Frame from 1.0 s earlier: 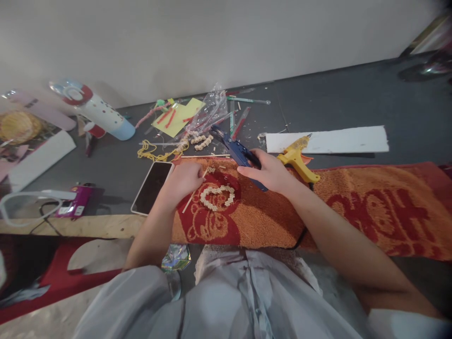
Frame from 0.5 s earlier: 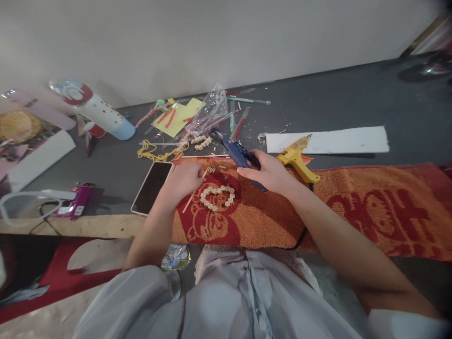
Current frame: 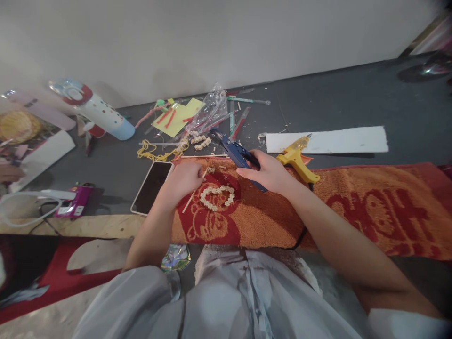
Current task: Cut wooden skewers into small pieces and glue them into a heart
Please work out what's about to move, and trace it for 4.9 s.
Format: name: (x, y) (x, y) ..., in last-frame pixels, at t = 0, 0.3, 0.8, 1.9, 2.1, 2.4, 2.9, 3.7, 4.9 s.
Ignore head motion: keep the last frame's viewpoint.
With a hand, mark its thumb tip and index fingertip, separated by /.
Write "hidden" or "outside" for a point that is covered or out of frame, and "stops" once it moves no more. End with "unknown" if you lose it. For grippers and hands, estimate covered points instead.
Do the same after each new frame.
blue cutting pliers: (240, 155) (240, 156) (240, 157) (239, 156) (239, 155) (238, 154) (232, 159) (231, 157) (228, 157)
thin wooden skewer: (195, 191) (195, 192) (195, 192) (194, 192) (195, 183) (199, 160) (181, 164) stops
left hand: (201, 178)/(200, 181) (200, 178)/(200, 180) (201, 178)/(199, 181) (201, 177)/(200, 180) (201, 168)/(200, 170) (201, 151)/(199, 152) (203, 154)/(206, 154) (202, 154)/(205, 158) (203, 151)/(207, 153)
right hand: (237, 171)/(244, 164) (236, 171)/(243, 163) (236, 171)/(244, 164) (237, 172)/(244, 164) (237, 169)/(243, 162) (237, 168)/(239, 162) (234, 174)/(236, 165) (236, 170)/(235, 163) (235, 170)/(232, 164)

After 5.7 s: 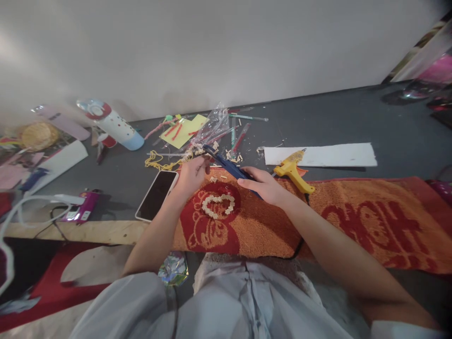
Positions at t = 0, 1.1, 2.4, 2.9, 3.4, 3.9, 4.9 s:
blue cutting pliers: (231, 169) (234, 159) (235, 165) (233, 170) stops
thin wooden skewer: (190, 169) (197, 151) (194, 157) (191, 160) stops
left hand: (205, 164)/(206, 174) (244, 164)/(242, 154) (209, 154)/(211, 148) (204, 159)/(209, 154) (203, 163)/(207, 168) (202, 168)/(211, 162) (205, 163)/(210, 160)
right hand: (236, 181)/(235, 177) (237, 174)/(231, 171) (237, 175)/(240, 182) (236, 185)/(235, 184) (234, 192)/(231, 181) stops

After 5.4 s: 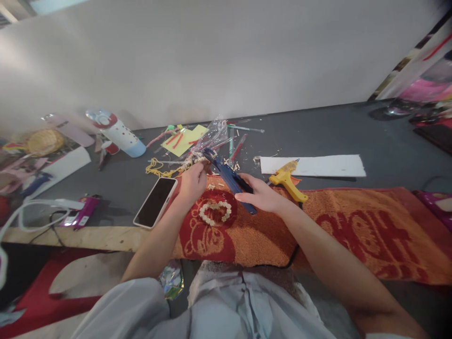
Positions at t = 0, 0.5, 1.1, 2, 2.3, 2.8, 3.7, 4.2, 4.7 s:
blue cutting pliers: (230, 177) (228, 176) (227, 172) (221, 169) (221, 168) (223, 169) (221, 177) stops
thin wooden skewer: (190, 170) (187, 169) (193, 169) (190, 163) (190, 162) (193, 161) (187, 168) stops
left hand: (202, 172)/(206, 175) (201, 172)/(202, 177) (206, 167)/(206, 165) (233, 183)/(231, 171) (232, 181)/(230, 172) (232, 177)/(229, 171) (199, 168)/(203, 173) (199, 171)/(202, 175) (201, 168)/(205, 171)
right hand: (234, 195)/(230, 180) (235, 192)/(228, 183) (233, 189)/(227, 181) (227, 194)/(221, 175) (227, 192)/(220, 177) (227, 190)/(220, 175) (227, 195)/(219, 184) (228, 195)/(223, 190) (230, 193)/(223, 184)

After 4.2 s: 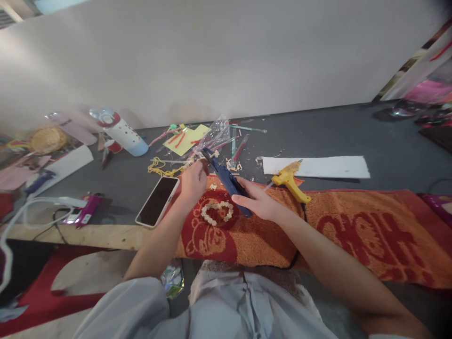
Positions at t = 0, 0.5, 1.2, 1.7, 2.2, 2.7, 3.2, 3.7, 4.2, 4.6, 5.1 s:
blue cutting pliers: (226, 178) (227, 176) (226, 178) (230, 170) (225, 175) (226, 175) (232, 169) stops
thin wooden skewer: (189, 169) (190, 168) (189, 167) (190, 167) (193, 171) (194, 170) (198, 179) stops
left hand: (201, 171)/(204, 175) (203, 168)/(208, 171) (200, 168)/(206, 166) (198, 161)/(199, 158) (209, 167)/(212, 164) (204, 165)/(204, 163) (205, 184)/(206, 186) (204, 187)/(214, 181) (208, 187)/(213, 181) (207, 186)/(212, 182) (208, 186)/(212, 185)
right hand: (231, 195)/(226, 190) (232, 193)/(226, 184) (234, 193)/(225, 183) (239, 190)/(237, 180) (237, 194)/(238, 177) (235, 197)/(240, 175) (239, 190)/(246, 175) stops

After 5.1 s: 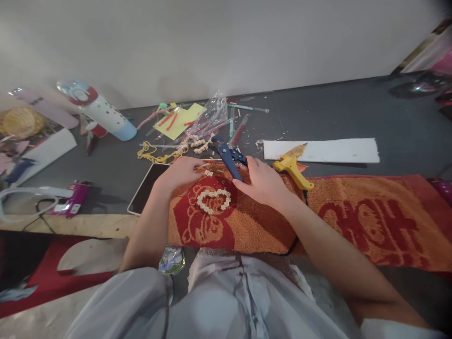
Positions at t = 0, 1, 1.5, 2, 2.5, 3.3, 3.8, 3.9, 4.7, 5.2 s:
thin wooden skewer: (191, 168) (192, 167) (186, 159) (185, 169) (187, 181) (188, 187) (190, 190) stops
left hand: (203, 173)/(208, 172) (201, 172)/(206, 170) (196, 154)/(196, 157) (194, 164)/(196, 166) (196, 169)/(196, 170) (194, 175)/(194, 175) (199, 177)/(197, 178) stops

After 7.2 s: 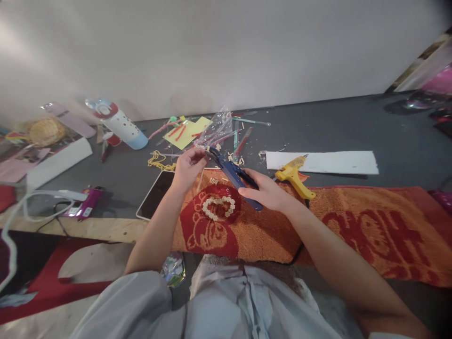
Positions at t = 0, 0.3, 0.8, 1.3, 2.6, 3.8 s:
blue cutting pliers: (232, 172) (233, 172) (232, 172) (231, 171) (225, 163) (230, 164)
left hand: (212, 158)/(208, 155) (209, 157)/(206, 155) (208, 160)/(193, 157) (209, 159)/(191, 158) (236, 173)/(235, 163) (208, 159)/(207, 148)
right hand: (237, 190)/(233, 174) (238, 188)/(233, 174) (238, 188)/(233, 175) (240, 185)/(232, 172) (234, 181)/(222, 170) (237, 181)/(234, 170)

